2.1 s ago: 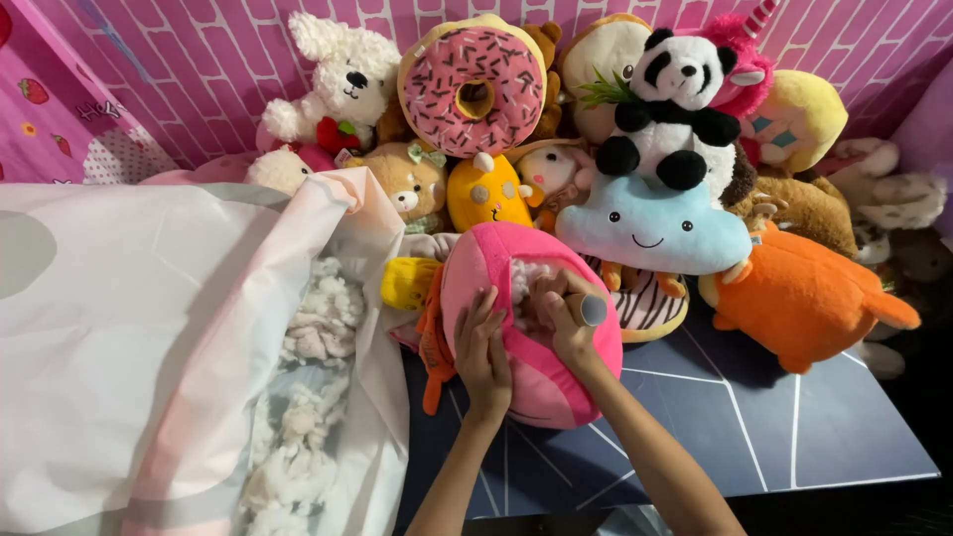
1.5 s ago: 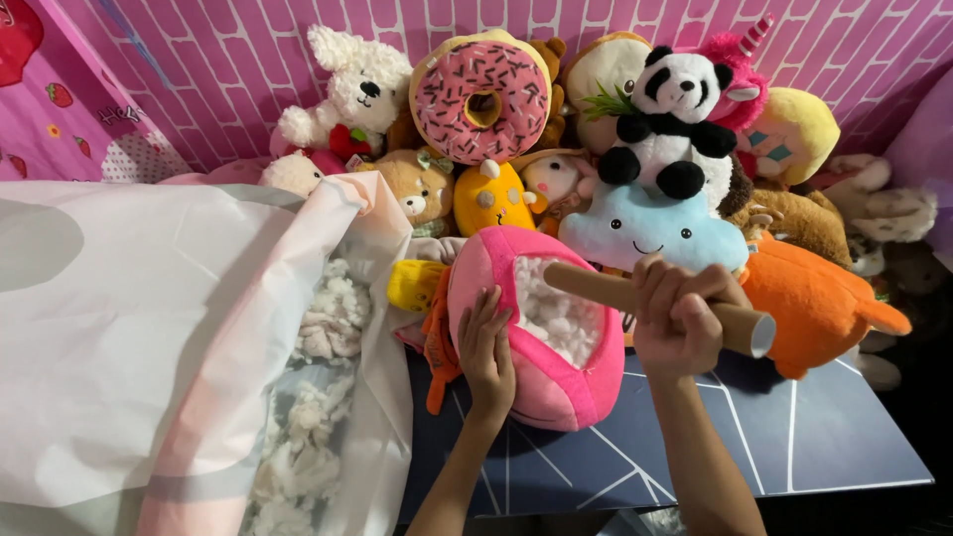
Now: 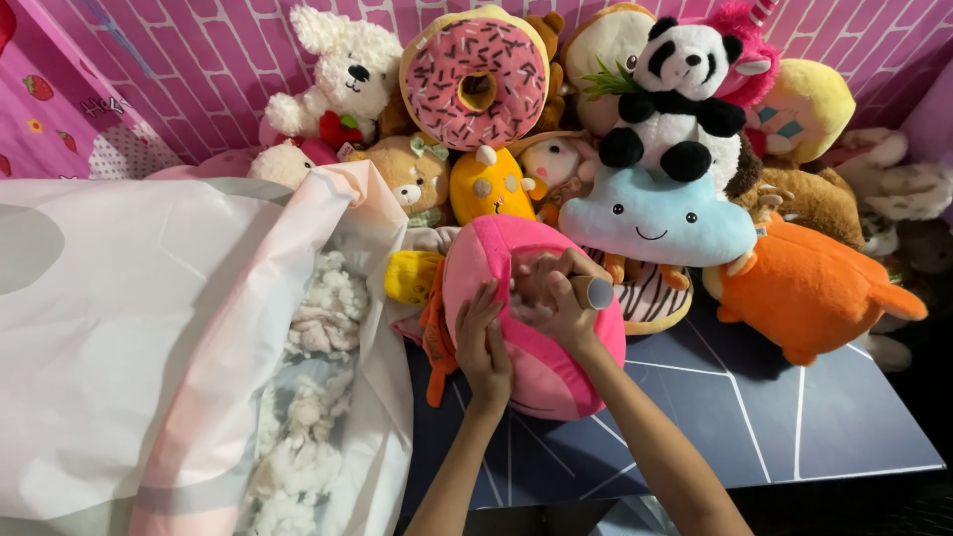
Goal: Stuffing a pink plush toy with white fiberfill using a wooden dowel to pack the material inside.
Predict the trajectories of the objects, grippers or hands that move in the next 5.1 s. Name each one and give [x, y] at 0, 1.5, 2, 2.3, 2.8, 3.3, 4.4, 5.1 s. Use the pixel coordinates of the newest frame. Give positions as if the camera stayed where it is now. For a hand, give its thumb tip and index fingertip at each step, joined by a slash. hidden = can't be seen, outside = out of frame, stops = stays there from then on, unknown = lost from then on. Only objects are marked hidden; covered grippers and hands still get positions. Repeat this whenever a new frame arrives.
brown tube-shaped dowel: [575, 287] [595, 299] [553, 289] [593, 293] [573, 319] [656, 314] [619, 294] [584, 305]
left hand: [488, 319]/[504, 301] [491, 315]/[494, 311] [484, 320]/[489, 315] [494, 319]/[499, 308] [488, 313]/[493, 313] [494, 317]/[499, 311] stops
right hand: [552, 268]/[551, 295] [623, 285]/[617, 307] [520, 269]/[526, 297] [621, 274]/[612, 299] [565, 305]/[570, 327] [714, 303]/[700, 325] [630, 281]/[624, 305] [576, 284]/[574, 310]

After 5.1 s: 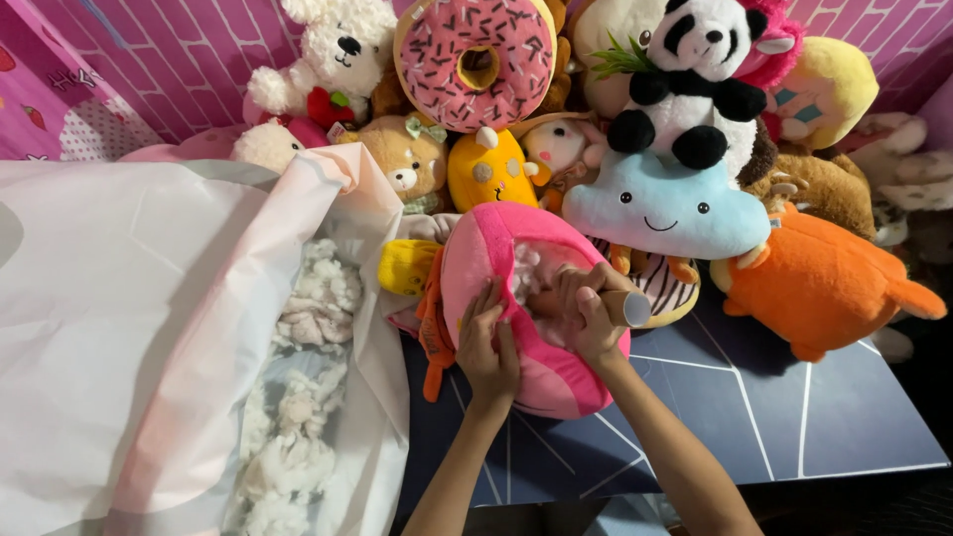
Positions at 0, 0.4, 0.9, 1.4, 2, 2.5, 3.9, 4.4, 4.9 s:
brown tube-shaped dowel: [594, 304] [682, 323] [583, 299] [719, 303] [619, 273] [632, 288] [691, 306] [609, 312] [617, 323]
right hand: [586, 281]/[583, 308] [722, 311]/[713, 337] [564, 276]/[567, 302] [767, 289]/[760, 318] [599, 245]/[608, 274] [620, 260]/[620, 290] [721, 278]/[713, 315] [568, 297]/[585, 330] [591, 301]/[605, 328]

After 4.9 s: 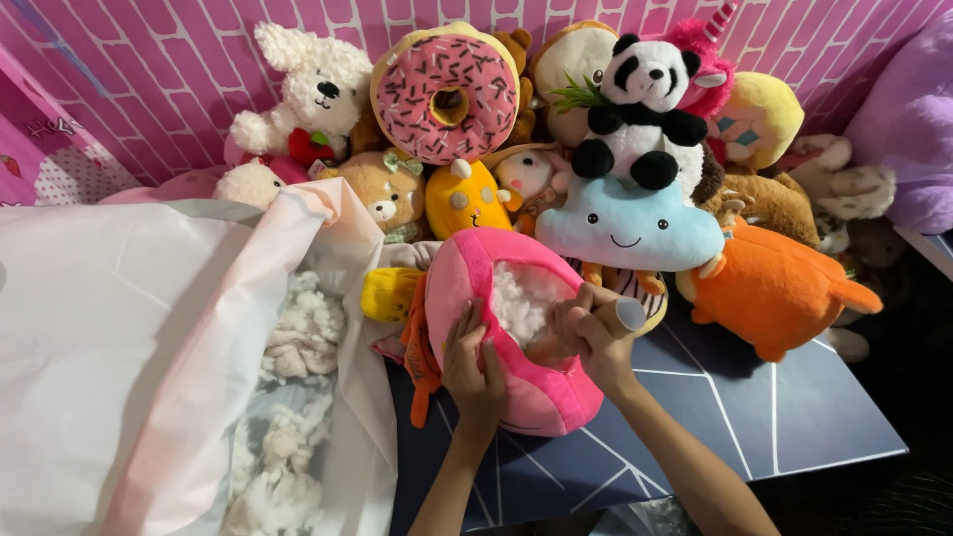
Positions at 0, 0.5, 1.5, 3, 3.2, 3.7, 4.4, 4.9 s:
brown tube-shaped dowel: [590, 331] [638, 343] [540, 301] [600, 313] [562, 295] [606, 302] [583, 285] [582, 286]
right hand: [564, 312]/[580, 336] [647, 324]/[646, 358] [506, 287]/[518, 315] [606, 306]/[607, 333] [538, 275]/[548, 306] [619, 282]/[620, 306] [570, 263]/[578, 293] [564, 266]/[572, 297]

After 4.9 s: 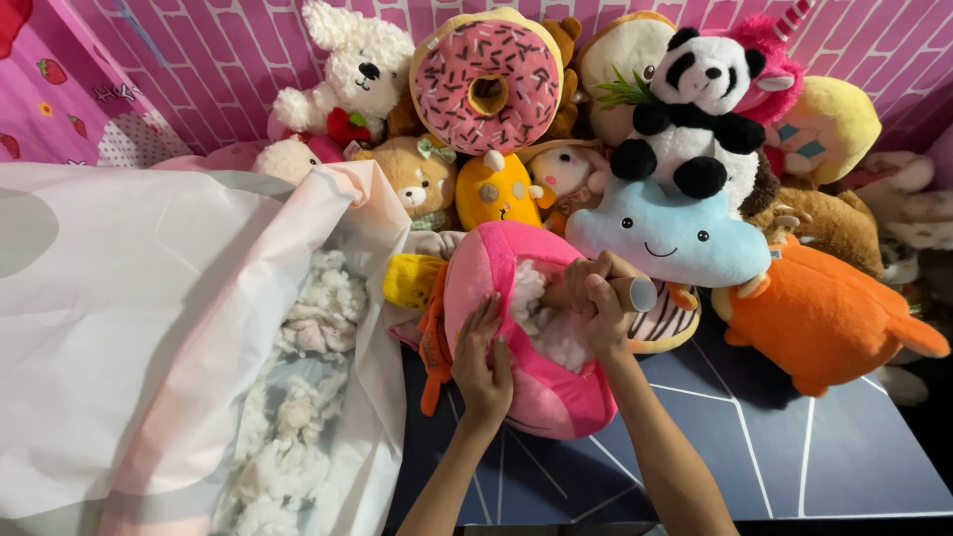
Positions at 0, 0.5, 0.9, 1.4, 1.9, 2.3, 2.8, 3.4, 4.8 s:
brown tube-shaped dowel: [605, 293] [606, 311] [677, 351] [599, 310] [556, 293] [623, 318] [558, 281] [619, 340] [625, 293]
left hand: [499, 330]/[506, 320] [497, 331]/[502, 322] [497, 336]/[500, 327] [497, 332]/[502, 318] [474, 328]/[486, 344] [485, 332]/[492, 330] [491, 331]/[498, 326] stops
right hand: [588, 270]/[593, 303] [598, 288]/[598, 322] [712, 366]/[707, 379] [589, 284]/[588, 319] [550, 276]/[550, 300] [677, 324]/[661, 337] [551, 259]/[548, 283] [646, 345]/[648, 363] [662, 283]/[657, 303]

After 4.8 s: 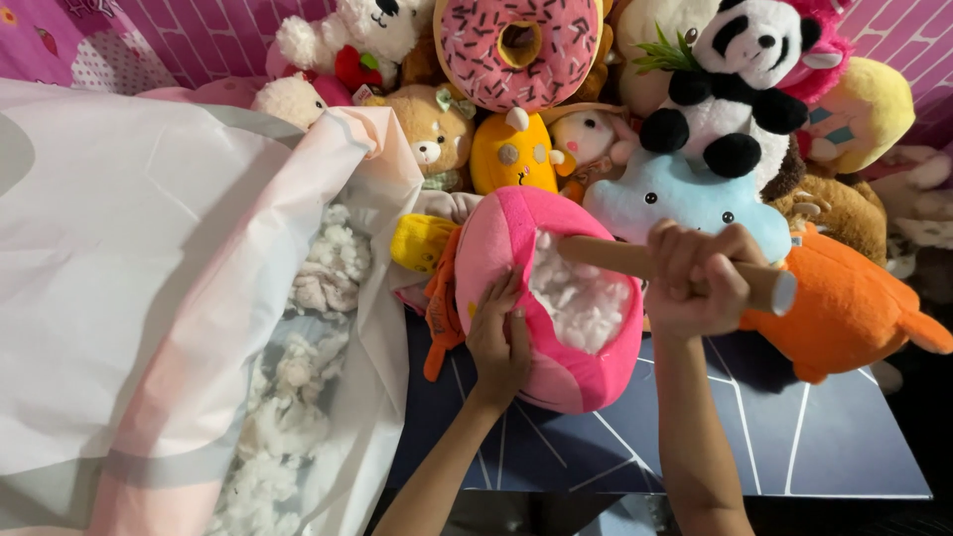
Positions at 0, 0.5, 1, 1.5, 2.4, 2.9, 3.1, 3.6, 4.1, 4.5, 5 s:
brown tube-shaped dowel: [673, 270] [605, 257] [697, 309] [734, 318] [683, 315] [675, 313] [626, 285] [693, 304] [652, 282] [652, 283] [625, 261]
right hand: [718, 262]/[706, 282] [605, 235]/[595, 261] [704, 290]/[698, 320] [771, 305]/[751, 337] [708, 319]/[687, 339] [716, 312]/[697, 334] [609, 250]/[600, 294] [732, 299]/[717, 322] [660, 263]/[651, 288] [679, 275]/[661, 296] [637, 232]/[610, 266]

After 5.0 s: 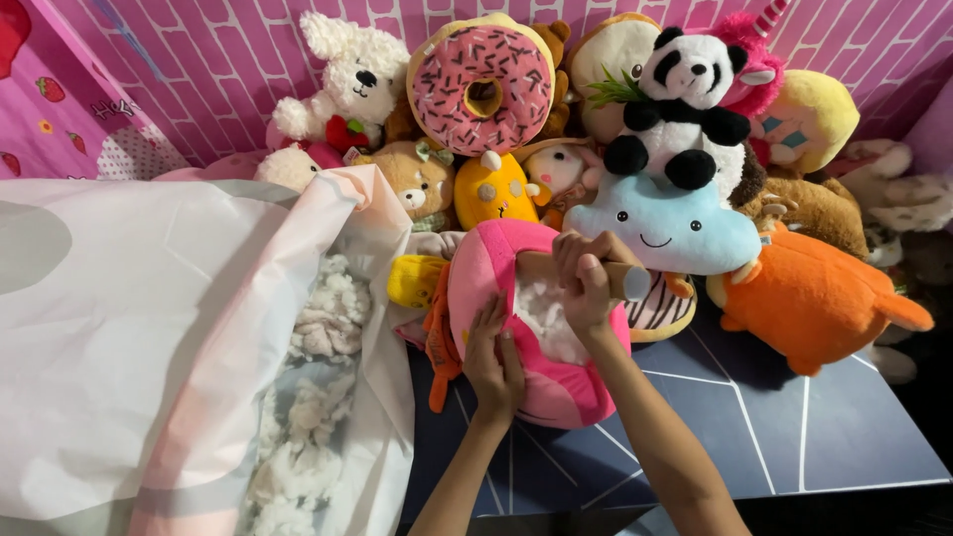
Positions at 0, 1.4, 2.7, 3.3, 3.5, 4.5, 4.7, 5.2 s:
brown tube-shaped dowel: [585, 274] [636, 300] [680, 297] [603, 291] [590, 291] [589, 294] [606, 299] [641, 307]
right hand: [590, 247]/[574, 281] [610, 275]/[621, 309] [709, 284]/[706, 304] [616, 267]/[616, 293] [587, 271]/[588, 297] [579, 275]/[582, 303] [606, 285]/[607, 312] [645, 289]/[646, 321]

